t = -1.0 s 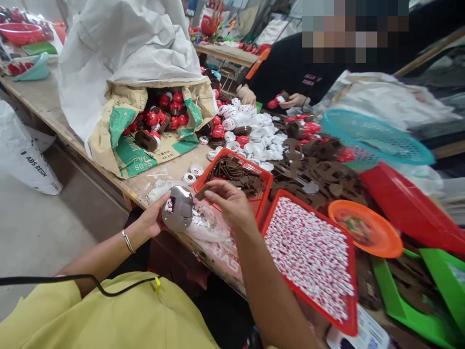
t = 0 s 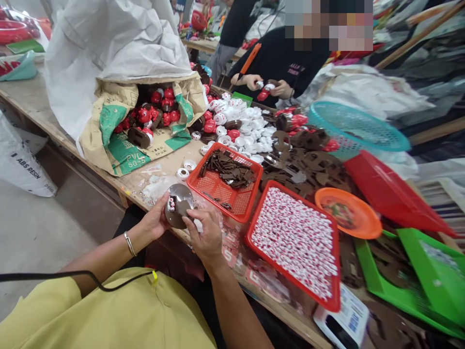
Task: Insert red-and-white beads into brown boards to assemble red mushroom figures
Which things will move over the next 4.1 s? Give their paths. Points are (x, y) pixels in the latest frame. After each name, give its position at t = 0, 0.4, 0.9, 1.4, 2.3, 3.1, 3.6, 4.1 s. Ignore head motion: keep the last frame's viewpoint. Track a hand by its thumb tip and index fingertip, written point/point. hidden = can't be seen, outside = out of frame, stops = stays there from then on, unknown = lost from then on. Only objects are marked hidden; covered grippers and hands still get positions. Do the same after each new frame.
right hand: (186, 216)/(186, 212) (198, 211)/(197, 208) (185, 216)/(177, 201) (188, 211)/(178, 205) (183, 217)/(175, 205) (195, 207)/(190, 193) (190, 215)/(183, 205) (184, 215)/(176, 207)

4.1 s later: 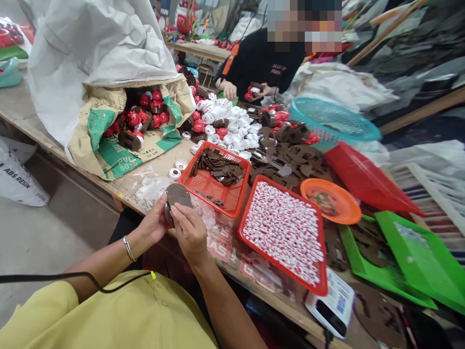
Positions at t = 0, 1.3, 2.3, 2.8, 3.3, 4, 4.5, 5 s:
red mushroom figure with round brown base: (177, 204) (199, 224) hidden hidden hidden hidden hidden hidden
red mushroom figure with round brown base: (131, 140) (131, 140) (132, 145) (133, 148) (210, 196) (190, 216) (169, 208) (155, 201)
left hand: (166, 194)/(171, 196) (198, 226)/(193, 202) unknown
right hand: (176, 214)/(167, 207) (204, 222)/(197, 210) unknown

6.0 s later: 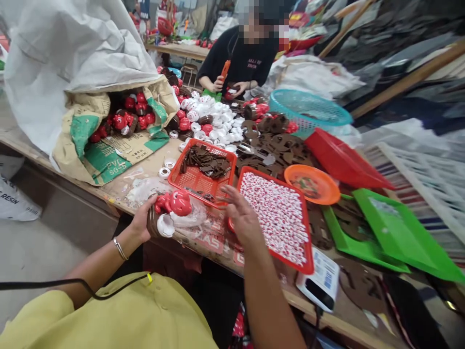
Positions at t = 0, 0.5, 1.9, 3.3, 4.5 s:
red mushroom figure with round brown base: (167, 211) (166, 213) (181, 228) (178, 222) (165, 216)
row of red-and-white beads: hidden hidden hidden (184, 217) (174, 211)
left hand: (158, 196)/(165, 199) (153, 191)/(161, 192) (180, 213)/(182, 213) (168, 205)/(176, 211) (161, 209)/(166, 207)
right hand: (226, 204)/(224, 187) (158, 234)/(163, 219) (278, 206)/(269, 207) (238, 205)/(223, 201) (267, 212)/(267, 211)

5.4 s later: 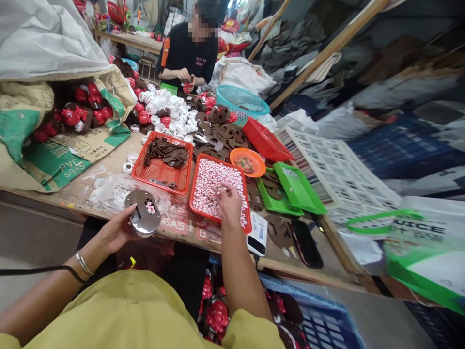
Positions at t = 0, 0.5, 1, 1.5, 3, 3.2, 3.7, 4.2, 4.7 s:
red mushroom figure with round brown base: (142, 213) (142, 203) (137, 201) (121, 203) (129, 198) (126, 201) (119, 198) (121, 196) (104, 199)
row of red-and-white beads: (150, 207) (146, 201) (143, 195) (129, 197) (136, 194) (133, 196) (125, 192) (127, 191) (111, 193)
row of red-and-white beads: hidden hidden (132, 202) (116, 204) (121, 198) (118, 201) (111, 199) (113, 197) (101, 199)
left hand: (138, 206)/(142, 205) (135, 195)/(145, 199) (125, 193)/(136, 195) (116, 196)/(120, 195) (118, 192)/(128, 194) (114, 195)/(124, 195) (106, 193)/(119, 193) (106, 190)/(119, 191) (97, 193)/(102, 192)
right hand: (222, 186)/(223, 184) (149, 195)/(143, 191) (152, 191)/(144, 186) (174, 181)/(167, 179) (163, 172)/(158, 170) (161, 175)/(158, 173) (154, 163)/(152, 155) (158, 159)/(156, 159) (157, 164)/(155, 160)

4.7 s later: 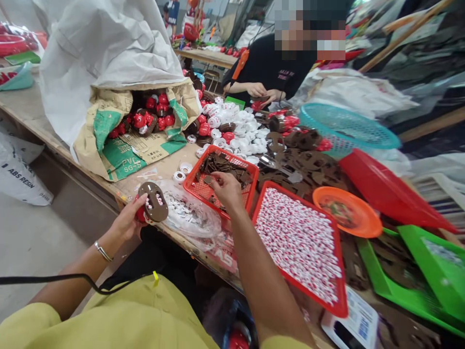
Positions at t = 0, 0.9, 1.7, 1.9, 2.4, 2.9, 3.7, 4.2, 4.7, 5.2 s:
red mushroom figure with round brown base: (152, 204) (156, 208) (157, 208) (165, 211) (167, 212) (167, 214) (169, 218) (170, 222) stops
small flat brown cover piece: (208, 180) (210, 183) (210, 183) (210, 183) (210, 183) (213, 182) (193, 209) (189, 217) (180, 220) (179, 219)
row of red-and-white beads: (159, 200) (163, 203) (165, 204) (167, 205) (171, 208) (176, 211) (177, 214) (179, 220) hidden hidden
row of red-and-white beads: (149, 203) (151, 207) (152, 207) (159, 210) (159, 210) (159, 211) (160, 215) (162, 218) (163, 222) (164, 222)
left hand: (148, 196)/(150, 196) (147, 199)/(153, 205) (148, 200)/(155, 203) (155, 204)/(162, 205) (160, 207)/(166, 207) (156, 203)/(166, 208) (157, 206)/(167, 210) (160, 209)/(168, 212) (162, 212)/(169, 215) (162, 212)/(169, 216)
right hand: (211, 183)/(208, 177) (183, 205)/(177, 201) (181, 199)/(180, 196) (168, 204)/(167, 198) (165, 209)/(158, 207) (214, 183)/(209, 179) (200, 208)/(199, 203) (193, 215)/(197, 203) (183, 218)/(183, 214) (182, 217)/(179, 214)

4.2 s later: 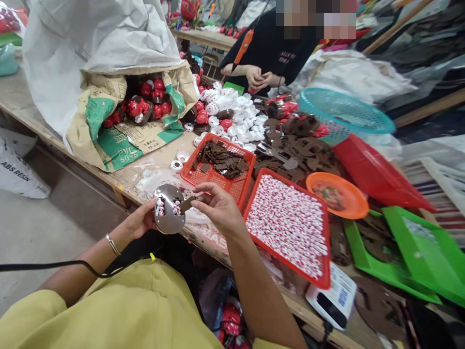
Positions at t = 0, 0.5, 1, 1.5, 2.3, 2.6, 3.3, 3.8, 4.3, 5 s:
red mushroom figure with round brown base: (169, 209) (170, 213) (170, 212) (169, 211) (166, 213) (168, 210) (165, 208) (181, 218) (169, 203) (171, 211)
small flat brown cover piece: (187, 204) (177, 207) (177, 206) (176, 207) (173, 209) (175, 207) (172, 205) (190, 216) (177, 199) hidden
small flat brown cover piece: hidden hidden hidden hidden hidden hidden hidden hidden (203, 179) (166, 206)
row of red-and-white beads: (160, 207) (161, 210) (162, 210) (159, 210) (157, 212) (160, 211) (157, 209) (172, 216) (161, 202) hidden
left hand: (158, 198)/(166, 200) (160, 200)/(167, 203) (160, 200)/(168, 204) (157, 200)/(166, 199) (155, 204)/(161, 204) (157, 204)/(161, 204) (156, 202)/(160, 201) (170, 207)/(176, 208) (157, 195)/(165, 196) (161, 202)/(168, 200)
right hand: (191, 202)/(195, 191) (180, 205)/(180, 201) (180, 204)/(177, 201) (188, 208)/(181, 199) (238, 195)/(234, 191) (196, 208)/(190, 205) (202, 198)/(197, 195) (201, 170)/(197, 166) (202, 172)/(202, 167) (169, 204)/(165, 201)

